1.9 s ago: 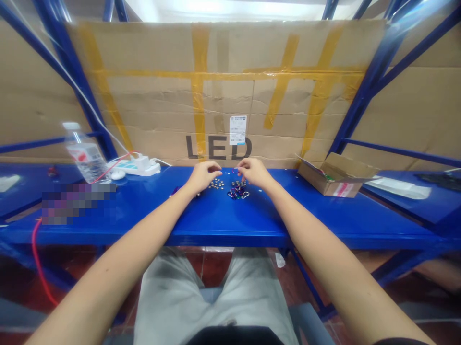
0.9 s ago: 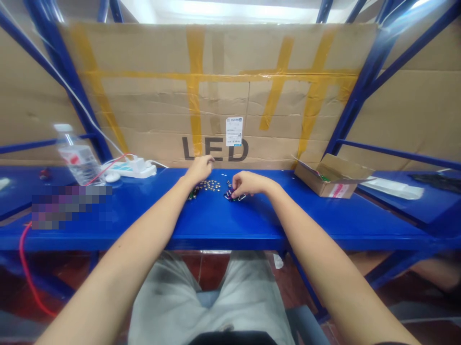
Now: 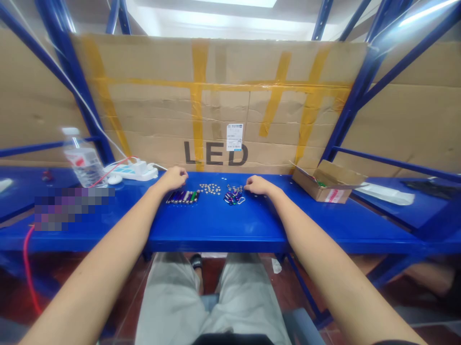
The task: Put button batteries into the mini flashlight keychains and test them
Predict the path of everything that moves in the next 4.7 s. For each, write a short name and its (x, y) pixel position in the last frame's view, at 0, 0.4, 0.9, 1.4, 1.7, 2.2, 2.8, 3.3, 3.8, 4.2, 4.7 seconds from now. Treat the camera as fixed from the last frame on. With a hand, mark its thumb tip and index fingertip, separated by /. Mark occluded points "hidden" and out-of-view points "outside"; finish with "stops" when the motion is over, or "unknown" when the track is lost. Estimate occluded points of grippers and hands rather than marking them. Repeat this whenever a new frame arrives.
purple mini flashlight: hidden hidden hidden (201, 175) (218, 180) (229, 179) (226, 180) stops
left hand: (187, 178)/(188, 180) (193, 177)/(193, 179) (200, 195)/(200, 189) (211, 183)/(203, 175) (226, 189)/(218, 177) (202, 187)/(202, 188) (202, 192)/(201, 191) (206, 183)/(207, 183) (218, 180)/(218, 180) (224, 183)/(223, 183) (226, 185)/(223, 186)
right hand: (245, 188)/(247, 190) (245, 189)/(246, 189) (244, 189)/(246, 189) (240, 174)/(239, 179) (219, 179)/(219, 182) (226, 182)/(227, 179) (227, 187)/(225, 185) stops

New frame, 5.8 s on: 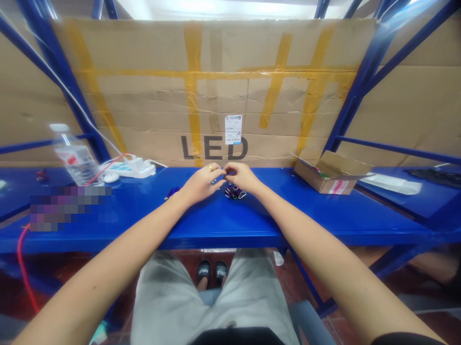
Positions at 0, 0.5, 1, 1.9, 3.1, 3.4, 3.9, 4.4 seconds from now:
left hand: (224, 179)/(226, 177) (214, 173)/(216, 172) (204, 179)/(208, 180) (209, 192)/(212, 194) (210, 192)/(213, 191) (213, 192)/(213, 194) stops
right hand: (226, 178)/(222, 176) (228, 174)/(224, 172) (226, 185)/(219, 187) (230, 180)/(222, 178) stops

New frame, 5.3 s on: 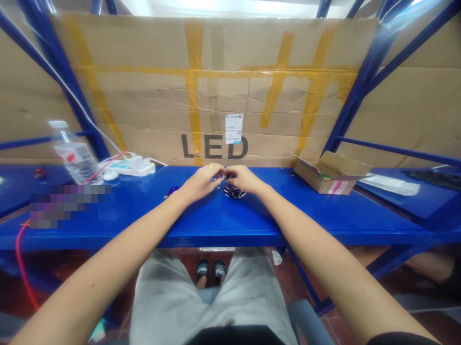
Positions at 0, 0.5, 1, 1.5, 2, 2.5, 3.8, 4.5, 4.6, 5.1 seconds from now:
left hand: (221, 178)/(224, 175) (221, 178)/(224, 176) (220, 179)/(226, 178) (216, 175)/(223, 175) (208, 184)/(210, 186) (205, 187)/(207, 188) (207, 187)/(207, 187) (221, 178)/(222, 177) (221, 177)/(222, 177) (216, 176)/(220, 176)
right hand: (229, 181)/(222, 180) (229, 180)/(223, 179) (229, 181)/(223, 179) (230, 180)/(223, 179) (223, 183)/(222, 181) (222, 190)/(219, 187) (223, 190)/(219, 187) (226, 183)/(223, 182) (226, 182)/(223, 182) (229, 180)/(224, 177)

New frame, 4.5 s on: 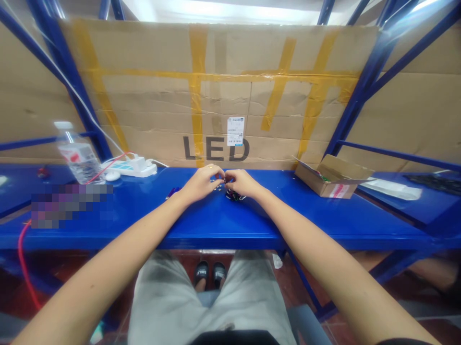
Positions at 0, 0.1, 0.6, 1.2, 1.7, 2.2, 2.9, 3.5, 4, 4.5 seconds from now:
purple mini flashlight: (226, 179) (226, 178) (228, 175) (228, 175) (228, 174) (228, 174) (227, 176) (225, 177) (216, 171) (217, 170)
left hand: (222, 180)/(224, 179) (222, 179)/(224, 179) (217, 178)/(221, 178) (217, 178)/(224, 173) (219, 188)/(221, 191) (218, 191)/(219, 192) (221, 176)/(223, 176) (223, 178)/(224, 176) (217, 168)/(217, 168) (221, 172)/(222, 172)

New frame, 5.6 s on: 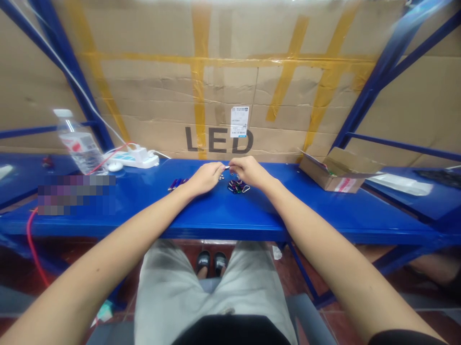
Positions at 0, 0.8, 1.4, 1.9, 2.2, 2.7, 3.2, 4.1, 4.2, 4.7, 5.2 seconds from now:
purple mini flashlight: (225, 168) (226, 170) (228, 170) (228, 170) (228, 168) (227, 171) (212, 165) (221, 167) stops
flashlight end cap: (230, 168) (229, 170) (231, 170) (231, 171) (230, 168) (230, 172) (216, 163) (224, 167) stops
left hand: (225, 166)/(225, 174) (228, 171)/(227, 177) (228, 171)/(229, 173) (224, 172)/(227, 176) (227, 169)/(228, 174) (229, 171)/(229, 176) (216, 165)/(216, 167) (227, 170)/(227, 171) (226, 170)/(226, 171) stops
right hand: (232, 168)/(228, 173) (230, 172)/(233, 176) (232, 171)/(233, 173) (236, 173)/(236, 171) (232, 169)/(233, 172) (231, 170)/(233, 173) (232, 193)/(232, 192) (228, 174)/(230, 173) (227, 175)/(228, 171) (228, 170)/(225, 173) (229, 168)/(225, 173)

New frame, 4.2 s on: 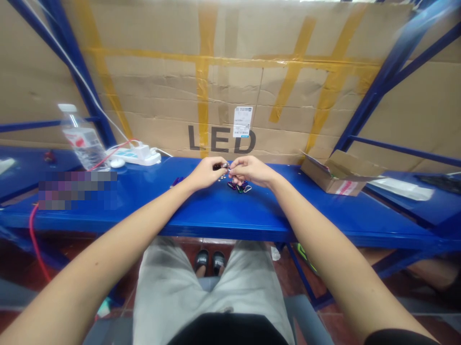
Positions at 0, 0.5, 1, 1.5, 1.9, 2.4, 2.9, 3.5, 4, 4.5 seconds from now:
purple mini flashlight: (223, 166) (223, 165) (223, 165) (226, 165) (227, 163) (221, 161) (235, 172) (227, 163) (223, 170) (222, 169)
small carabiner clip: (230, 170) (230, 166) (229, 164) (233, 163) (232, 162) (232, 160) (239, 157) (238, 162) (231, 171) (229, 170)
flashlight end cap: (226, 166) (226, 165) (226, 164) (229, 165) (230, 162) (226, 161) (236, 166) (232, 163) (228, 172) (225, 170)
left hand: (228, 169)/(228, 170) (228, 168)/(227, 169) (225, 168)/(225, 170) (224, 165)/(226, 166) (227, 167)/(228, 167) (221, 162)/(224, 163) (222, 167)/(223, 163) (226, 162)/(222, 162) (211, 140)/(220, 157) (204, 139)/(227, 151)
right hand: (229, 174)/(231, 170) (230, 170)/(227, 172) (231, 168)/(227, 172) (234, 164)/(228, 162) (234, 166)/(228, 161) (234, 164)/(231, 161) (241, 155)/(240, 155) (238, 163)/(237, 160) (223, 178)/(229, 176) (225, 172)/(226, 177)

